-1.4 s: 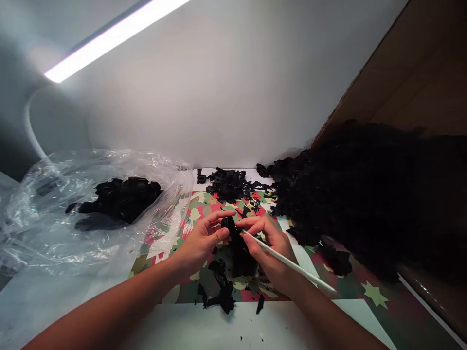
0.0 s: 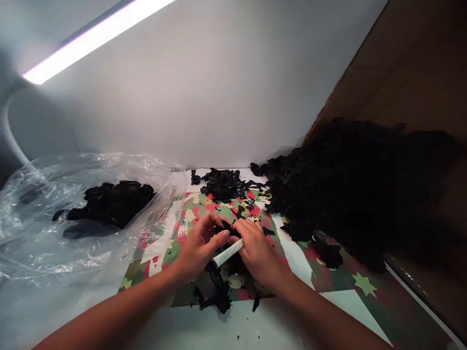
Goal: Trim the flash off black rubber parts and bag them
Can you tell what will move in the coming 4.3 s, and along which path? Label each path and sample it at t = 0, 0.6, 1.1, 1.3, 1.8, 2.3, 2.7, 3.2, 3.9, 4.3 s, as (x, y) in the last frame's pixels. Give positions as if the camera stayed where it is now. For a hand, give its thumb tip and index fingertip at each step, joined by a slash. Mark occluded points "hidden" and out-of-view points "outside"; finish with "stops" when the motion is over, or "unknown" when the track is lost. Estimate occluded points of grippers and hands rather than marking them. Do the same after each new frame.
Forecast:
white stick-like trimming tool: (229, 253) (246, 240) (268, 244) (270, 225) (269, 238) (258, 239) (262, 225) (264, 216) (282, 235) (277, 246)
black rubber part: (228, 231) (215, 221) (228, 231) (225, 232) (221, 237) (227, 250) (221, 241) (230, 257) (221, 243) (222, 243)
left hand: (228, 230)/(220, 230) (213, 209)/(215, 211) (235, 244)/(231, 223) (231, 244)/(226, 225) (229, 240)/(222, 236) (244, 259)/(234, 256) (233, 247)/(222, 243) (243, 263)/(229, 257) (235, 249)/(213, 249) (235, 250)/(215, 251)
right hand: (231, 231)/(231, 241) (244, 223)/(240, 229) (233, 232)/(239, 248) (236, 231)/(245, 245) (237, 227)/(238, 234) (251, 221)/(253, 228) (242, 224)/(239, 226) (254, 216)/(257, 223) (249, 221)/(238, 230) (235, 243)/(239, 250)

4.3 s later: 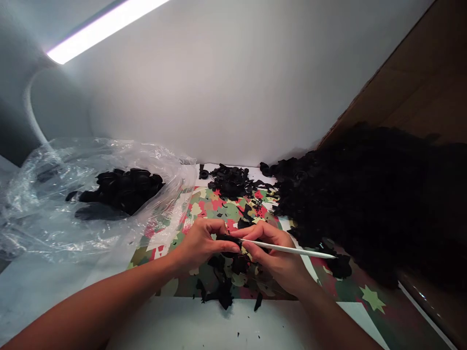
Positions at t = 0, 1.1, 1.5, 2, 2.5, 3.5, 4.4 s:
white stick-like trimming tool: (288, 250) (294, 253) (289, 255) (285, 274) (294, 244) (295, 265) (305, 258)
left hand: (242, 249)/(221, 246) (243, 254)/(226, 250) (243, 254)/(226, 250) (242, 250)/(226, 249) (240, 251)/(224, 243) (241, 248)/(227, 241) (237, 241)/(226, 236)
right hand: (244, 241)/(247, 248) (246, 238)/(248, 247) (243, 245)/(243, 251) (239, 245)/(237, 254) (251, 225)/(253, 234) (244, 246)/(246, 256) (251, 232)/(250, 236)

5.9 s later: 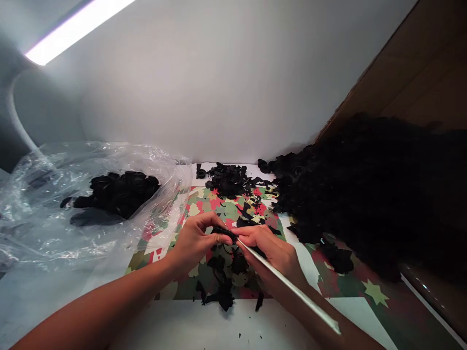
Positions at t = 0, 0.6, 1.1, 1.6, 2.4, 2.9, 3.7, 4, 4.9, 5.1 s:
white stick-like trimming tool: (286, 284) (272, 247) (282, 223) (275, 214) (276, 216) (306, 245) (295, 245) (293, 243) (298, 247) (295, 258)
black rubber part: (225, 233) (226, 227) (235, 232) (235, 232) (231, 233) (227, 232) (229, 236) stops
left hand: (235, 239)/(226, 235) (234, 239)/(231, 224) (236, 242)/(237, 223) (238, 242)/(235, 227) (238, 240)/(229, 232) (237, 240)/(230, 233) (236, 241)/(230, 236) (236, 241)/(229, 239) stops
right hand: (243, 244)/(237, 250) (246, 231)/(238, 236) (243, 228)/(252, 246) (245, 228)/(250, 242) (244, 230)/(249, 244) (263, 227)/(247, 230) (245, 238)/(246, 248) (244, 238)/(245, 245) (247, 232)/(253, 245) (244, 243)/(247, 253)

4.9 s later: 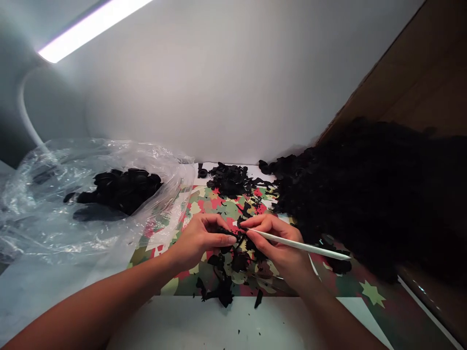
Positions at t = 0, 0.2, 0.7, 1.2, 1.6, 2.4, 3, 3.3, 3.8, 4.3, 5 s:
white stick-like trimming tool: (298, 245) (296, 256) (289, 263) (299, 253) (288, 261) (297, 261) (312, 269) (305, 276) (307, 277) (294, 276) (299, 244)
left hand: (237, 240)/(226, 237) (237, 242)/(227, 239) (237, 244)/(229, 241) (238, 244)/(226, 241) (238, 245)/(229, 243) (244, 251)/(238, 233) (240, 242)/(239, 231) (239, 242)/(235, 236) (239, 243)/(234, 237) (238, 243)/(233, 238) (242, 245)/(232, 231)
right hand: (249, 230)/(254, 243) (245, 240)/(248, 250) (242, 243)/(245, 253) (248, 231)/(250, 243) (240, 243)/(241, 252) (251, 227)/(250, 237) (255, 234)/(255, 241) (246, 243)/(246, 249) (248, 239)/(246, 245) (241, 245)/(239, 252) (255, 220)/(251, 230)

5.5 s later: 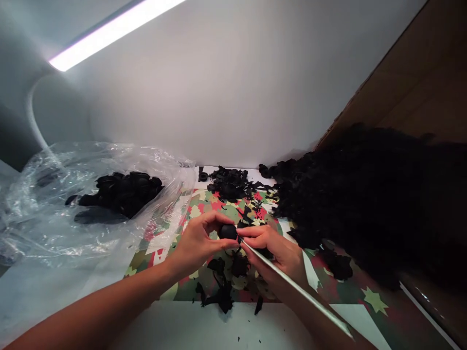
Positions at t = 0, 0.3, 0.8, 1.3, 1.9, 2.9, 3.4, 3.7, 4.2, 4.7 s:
white stick-like trimming tool: (293, 285) (289, 289) (287, 288) (301, 254) (303, 226) (277, 237) (261, 228) (264, 231) (263, 221) (276, 207)
black rubber part: (228, 232) (229, 235) (227, 235) (225, 226) (130, 174) hidden hidden hidden hidden hidden
black rubber part: hidden hidden hidden hidden hidden (228, 220) (216, 212) (219, 215) (229, 223) (213, 214)
left hand: (240, 245)/(232, 227) (241, 249)/(233, 229) (242, 249)/(232, 231) (235, 236)/(242, 238) (140, 168)/(136, 172) (230, 221)/(228, 216) (221, 219)/(213, 218) (222, 221)/(213, 221) (226, 227)/(222, 225) (214, 220)/(210, 205)
right hand: (247, 244)/(245, 251) (247, 245)/(243, 253) (245, 245)/(241, 252) (258, 223)/(256, 228) (265, 210)/(269, 217) (242, 226)/(245, 233) (228, 220)/(230, 228) (231, 224)/(234, 231) (252, 206)/(251, 211) (267, 209)/(269, 215)

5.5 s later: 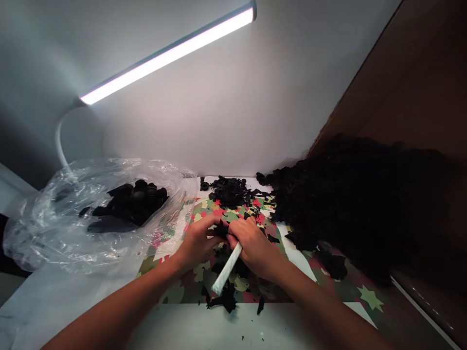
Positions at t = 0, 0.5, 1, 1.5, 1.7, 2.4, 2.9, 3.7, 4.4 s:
white stick-like trimming tool: (228, 266) (254, 244) (238, 263) (262, 212) (249, 226) (242, 238) (253, 217) (234, 253) (258, 210)
black rubber part: (221, 230) (226, 227) (223, 227) (227, 232) (223, 227) (227, 231) (224, 229) (230, 235) (223, 224)
left hand: (225, 239)/(227, 230) (229, 237)/(229, 225) (230, 237)/(230, 220) (231, 245)/(231, 230) (228, 238)/(226, 220) (228, 237)/(230, 242) (225, 226)/(218, 232) (233, 239)/(224, 247) (222, 223)/(215, 227)
right hand: (231, 234)/(232, 244) (237, 232)/(241, 240) (232, 233)/(228, 236) (253, 212)/(257, 218) (245, 219)/(247, 224) (239, 228)/(240, 232) (244, 214)/(246, 225) (239, 237)/(234, 239) (247, 211)/(245, 224)

